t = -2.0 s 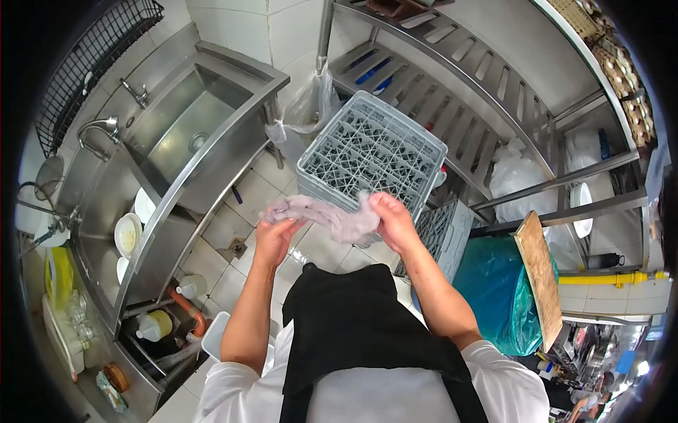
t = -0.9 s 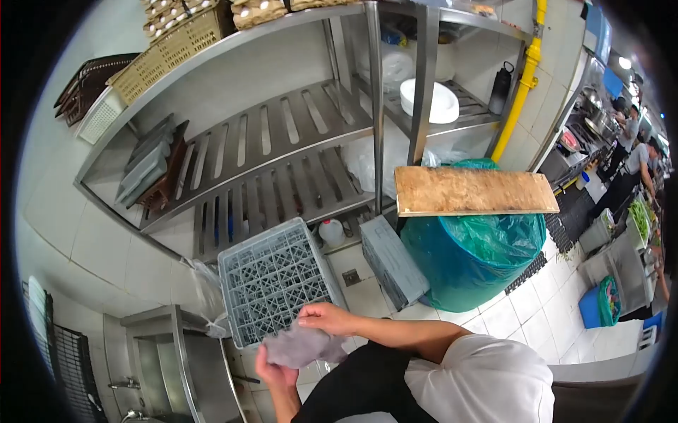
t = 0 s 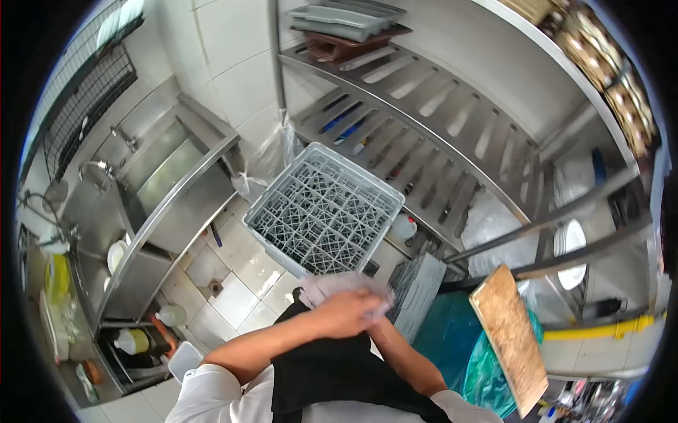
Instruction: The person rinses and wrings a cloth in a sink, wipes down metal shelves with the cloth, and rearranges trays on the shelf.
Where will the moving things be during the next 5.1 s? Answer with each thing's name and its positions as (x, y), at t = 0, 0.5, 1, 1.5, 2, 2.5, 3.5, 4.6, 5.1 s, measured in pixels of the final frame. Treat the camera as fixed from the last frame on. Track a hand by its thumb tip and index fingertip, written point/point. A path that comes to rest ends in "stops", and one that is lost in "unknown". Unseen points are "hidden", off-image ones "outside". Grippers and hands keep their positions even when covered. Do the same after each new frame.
pale pink cloth: (344, 291) (349, 196) (337, 113) (305, 127) (330, 106) (345, 104) (342, 129) (358, 136) (357, 154)
left hand: (373, 315)/(382, 299) (264, 192)/(252, 174) (229, 151)/(212, 145) (222, 156)/(207, 150) (221, 158)/(203, 155) (222, 156)/(205, 153) (220, 156)/(204, 153) (222, 153)/(204, 150) (226, 149)/(208, 149)
right hand: (339, 286)/(328, 286) (352, 188)/(348, 191) (326, 116)/(328, 115) (300, 118)/(300, 110) (328, 97)/(330, 93) (344, 104)/(350, 98) (339, 124)/(343, 115) (360, 139)/(362, 129) (365, 171)/(356, 162)

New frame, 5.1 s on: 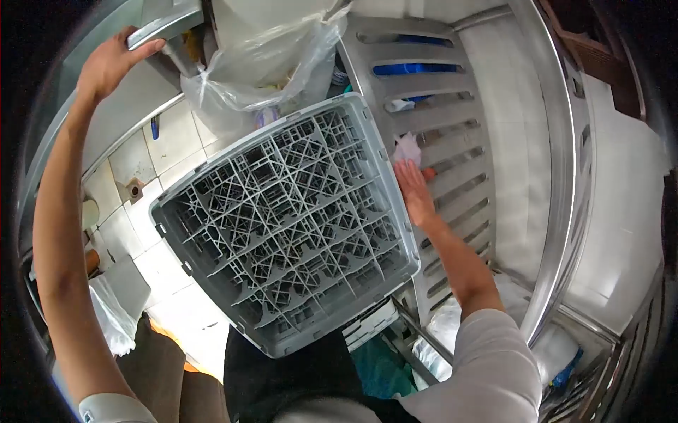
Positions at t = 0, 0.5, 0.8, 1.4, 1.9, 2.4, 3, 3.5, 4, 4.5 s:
pale pink cloth: (408, 154) (438, 151) (464, 141) (463, 152) (422, 187) (425, 228) (446, 206) (481, 186) (475, 207) (431, 249)
left hand: (157, 42)/(133, 30) (147, 48)/(123, 33) (166, 45)/(138, 33) (164, 49)/(132, 36) (156, 41)/(134, 30) (154, 42)/(136, 27) (177, 50)/(136, 36) (167, 48)/(123, 42) (172, 48)/(125, 44) (164, 45)/(126, 40)
right hand: (400, 189)/(397, 166) (441, 135)/(459, 130) (467, 129)/(479, 125) (458, 164)/(476, 167) (409, 207)/(419, 190) (420, 259)/(421, 244) (455, 198)/(471, 194) (484, 190)/(491, 184) (464, 219)/(477, 216) (419, 266)/(432, 258)

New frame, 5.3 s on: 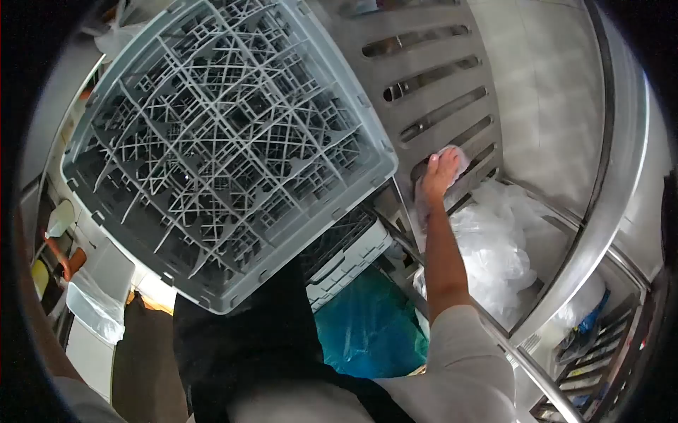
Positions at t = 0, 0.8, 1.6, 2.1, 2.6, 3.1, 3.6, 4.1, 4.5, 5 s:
pale pink cloth: (443, 172) (476, 158) (427, 214) (359, 238) (271, 341) (112, 390) (74, 367) hidden hidden hidden
right hand: (435, 154)/(451, 149) (488, 149)/(489, 151) (424, 214)/(433, 216) (357, 251)/(359, 251) (289, 346)/(284, 338) (116, 393)/(111, 386) (78, 368)/(78, 357) unknown

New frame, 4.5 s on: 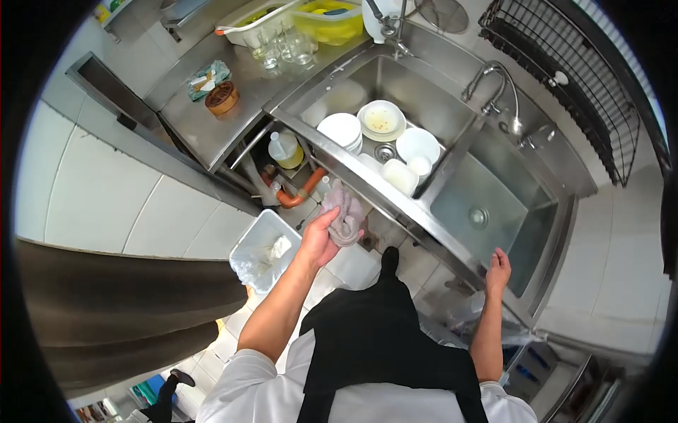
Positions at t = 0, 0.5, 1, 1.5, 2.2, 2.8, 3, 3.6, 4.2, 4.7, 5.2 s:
pale pink cloth: (343, 214) (390, 154) (419, 138) (417, 148) (423, 151) (433, 137) (430, 129) (431, 128) (429, 130) (454, 146) (448, 134)
left hand: (336, 209)/(346, 199) (390, 140)/(387, 140) (420, 126)/(416, 125) (419, 148)/(415, 144) (426, 151)/(421, 153) (434, 129)/(416, 126) (421, 123)/(408, 130) (437, 129)/(423, 122) (425, 120)/(410, 126) (445, 152)/(467, 122) (443, 134)/(465, 114)
right hand: (492, 255)/(493, 250) (478, 201)/(470, 201) (484, 160)/(474, 161) (465, 145)/(453, 146) (471, 178)/(465, 178) (433, 149)/(430, 140) (435, 139)/(430, 125) (441, 128)/(416, 132) (433, 142)/(426, 119) (451, 135)/(437, 122) (440, 148)/(434, 142)

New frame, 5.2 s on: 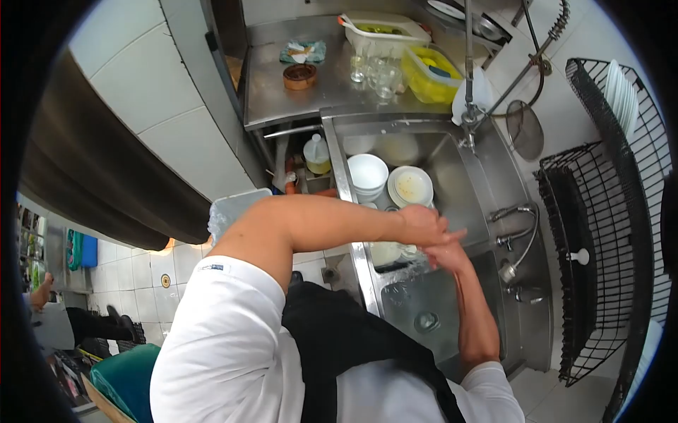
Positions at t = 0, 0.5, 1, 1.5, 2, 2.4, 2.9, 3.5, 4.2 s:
pale pink cloth: (438, 241) (440, 212) (402, 240) (323, 247) (236, 273) (218, 283) (195, 265) (188, 264) (208, 234)
plastic jug of yellow liquid: (317, 154) (317, 154) (317, 154) (317, 154) (317, 154) (317, 154) (313, 145) (303, 167) (292, 284)
left hand: (433, 238)/(464, 235) (424, 221)/(442, 196) (396, 253)/(397, 246) (313, 252)/(314, 237) (237, 282)/(229, 274) (223, 296)/(223, 284) (205, 269)/(202, 266) (196, 271)/(193, 264) (204, 238)/(204, 236)
right hand: (421, 248)/(422, 239) (427, 218)/(434, 205) (405, 251)/(404, 225) (391, 254)/(395, 241) (362, 217)/(367, 206) (301, 197)/(304, 201) (308, 145)/(314, 155) (300, 172)/(306, 178) (277, 284)/(279, 289)

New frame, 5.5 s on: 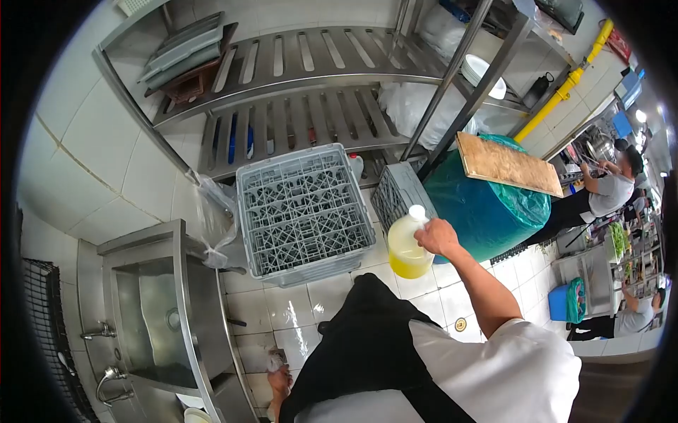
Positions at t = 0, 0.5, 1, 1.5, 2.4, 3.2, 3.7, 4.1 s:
pale pink cloth: (275, 362) (295, 365) (326, 327) (342, 354) (347, 321) (389, 385) (408, 395) (406, 376)
plastic jug of yellow liquid: (410, 244) (399, 238) (371, 183) (373, 172) (380, 161) hidden hidden hidden
left hand: (288, 366)/(285, 367) (307, 368)/(305, 370) (338, 329)/(337, 332) (356, 355)/(343, 344) (361, 320)/(360, 325) (394, 376)/(396, 378) (406, 389)/(409, 388) (400, 373)/(402, 370)
right hand: (418, 235)/(427, 239) (405, 237)/(407, 238) (376, 184)/(377, 187) (375, 164)/(376, 168) (384, 204)/(381, 208) (356, 280)/(355, 278) (296, 368)/(295, 362) (289, 381)/(284, 374)

